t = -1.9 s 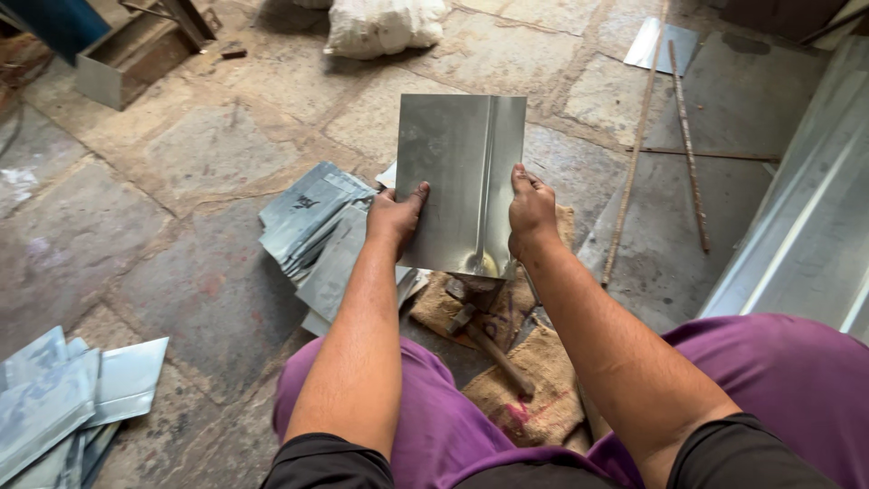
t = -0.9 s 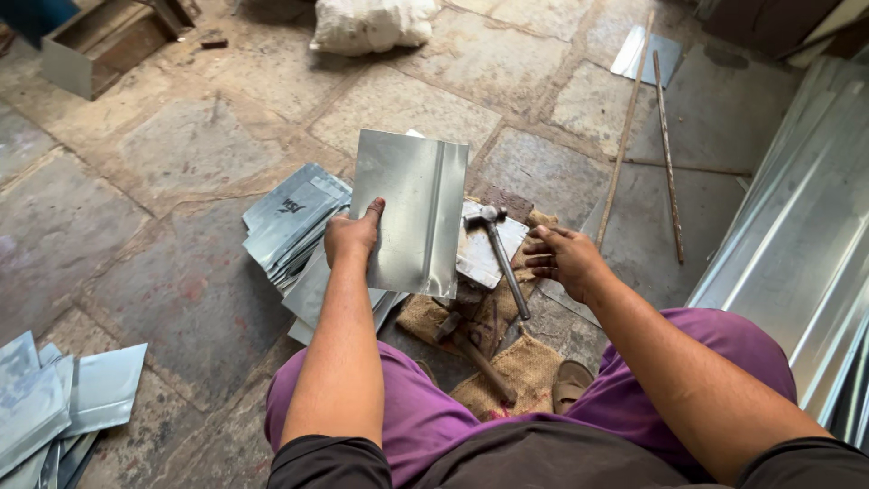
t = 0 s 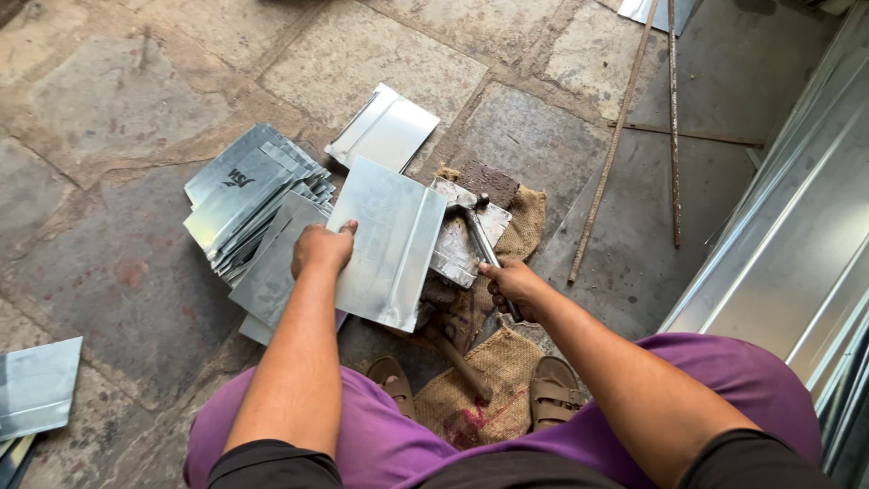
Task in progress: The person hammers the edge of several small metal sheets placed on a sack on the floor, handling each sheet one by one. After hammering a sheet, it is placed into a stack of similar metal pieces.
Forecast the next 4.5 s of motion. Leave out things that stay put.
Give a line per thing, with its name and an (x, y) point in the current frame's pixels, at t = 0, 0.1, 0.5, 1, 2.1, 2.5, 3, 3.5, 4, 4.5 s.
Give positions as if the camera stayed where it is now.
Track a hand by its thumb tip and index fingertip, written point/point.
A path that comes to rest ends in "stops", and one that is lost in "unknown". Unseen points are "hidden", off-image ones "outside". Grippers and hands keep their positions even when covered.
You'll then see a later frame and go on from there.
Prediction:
ridged rectangular metal sheet: (386, 244) (384, 244) (398, 248) (405, 249) (409, 253) (416, 251) (419, 247) (420, 244) (421, 243) (420, 234)
ball-peen hammer with metal handle: (483, 244) (485, 242) (560, 160) (510, 173) (501, 236) (707, 171) (555, 164) (515, 227) (503, 250) (744, 235)
left hand: (355, 223)/(323, 234) (354, 225)/(325, 236) (380, 233)/(344, 237) (383, 236)/(349, 238) (400, 273)/(373, 207) (406, 268)/(376, 207) (409, 261)/(378, 203) (407, 254)/(375, 204) (416, 271)/(374, 204) (421, 259)/(370, 202)
right hand: (479, 266)/(483, 273) (486, 270)/(488, 274) (547, 223)/(556, 223) (529, 238)/(530, 230) (533, 273)/(536, 261) (595, 217)/(601, 218) (558, 222)/(557, 222) (538, 280)/(539, 272) (541, 295)/(542, 283) (605, 238)/(613, 241)

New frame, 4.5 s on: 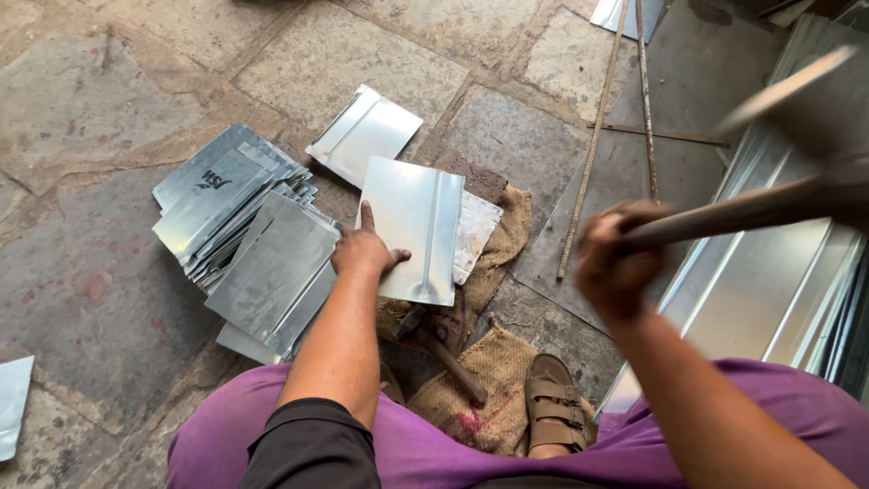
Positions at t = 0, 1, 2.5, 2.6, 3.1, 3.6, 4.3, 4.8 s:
ball-peen hammer with metal handle: (747, 211) (520, 177) (687, 160) (645, 219) (605, 141) (527, 192) (560, 174) (515, 225)
left hand: (412, 254)/(359, 197) (408, 261)/(353, 200) (402, 243)/(345, 198) stops
right hand: (604, 225)/(611, 228) (537, 244)/(537, 236) (591, 214)/(593, 223) (564, 235)/(563, 248) (576, 216)/(579, 222) (539, 258)/(537, 258) (559, 238)/(562, 237) (532, 281)/(533, 273)

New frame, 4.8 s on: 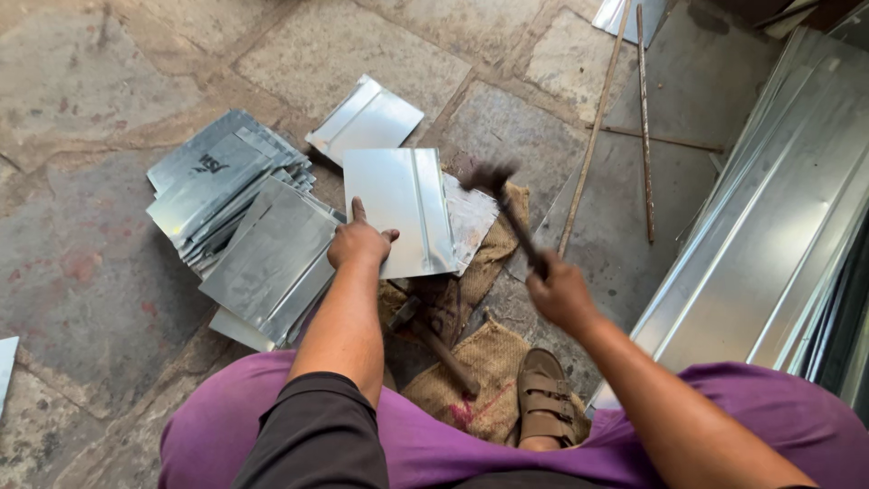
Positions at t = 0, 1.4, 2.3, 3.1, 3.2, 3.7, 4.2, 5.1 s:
ball-peen hammer with metal handle: (513, 221) (498, 231) (480, 259) (487, 234) (522, 193) (480, 232) (474, 249) (555, 158)
left hand: (399, 232)/(348, 194) (411, 260)/(353, 200) (408, 263)/(352, 202) (410, 265)/(354, 202) (410, 266)/(355, 203) (410, 271)/(355, 206) (410, 274)/(356, 209) (409, 278)/(357, 212)
right hand: (528, 278)/(529, 270) (511, 248)/(509, 272) (494, 272)/(489, 271) (497, 248)/(498, 277) (534, 224)/(522, 254) (493, 247)/(492, 275) (480, 259)/(490, 282) (546, 202)/(532, 218)

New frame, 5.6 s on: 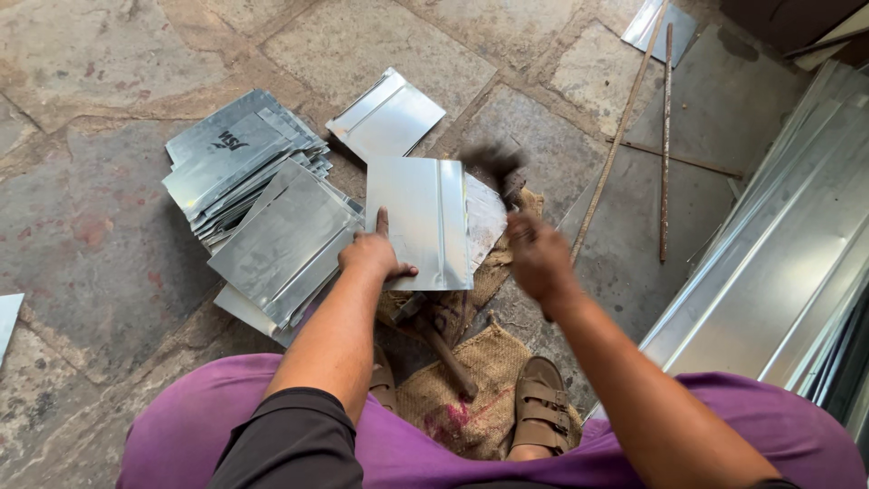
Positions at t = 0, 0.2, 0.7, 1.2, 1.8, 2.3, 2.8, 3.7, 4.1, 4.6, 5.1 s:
ridged rectangular metal sheet: (418, 224) (419, 223) (419, 224) (417, 224) (419, 229) (423, 233) (423, 234) (423, 236) (419, 238) (440, 243) (403, 243)
ball-peen hammer with metal handle: (512, 197) (613, 183) (574, 152) (500, 192) (498, 191) (492, 222) (500, 223) (541, 151) (487, 224) (536, 211) (575, 181)
left hand: (419, 273)/(375, 203) (420, 275)/(376, 203) (416, 276)/(374, 204) (414, 278)/(374, 203) (415, 284)/(376, 208) (418, 286)/(380, 211) (416, 291)/(381, 213) (415, 294)/(383, 214) (411, 298)/(380, 217) (430, 302)/(402, 222) (390, 305)/(365, 221)
right hand: (508, 218)/(506, 236) (595, 222)/(571, 222) (584, 195)/(552, 216) (509, 213)/(508, 235) (507, 211)/(505, 239) (498, 236)/(500, 254) (507, 240)/(501, 245) (548, 187)/(534, 206) (489, 233)/(498, 249) (533, 228)/(530, 226) (552, 200)/(535, 193)

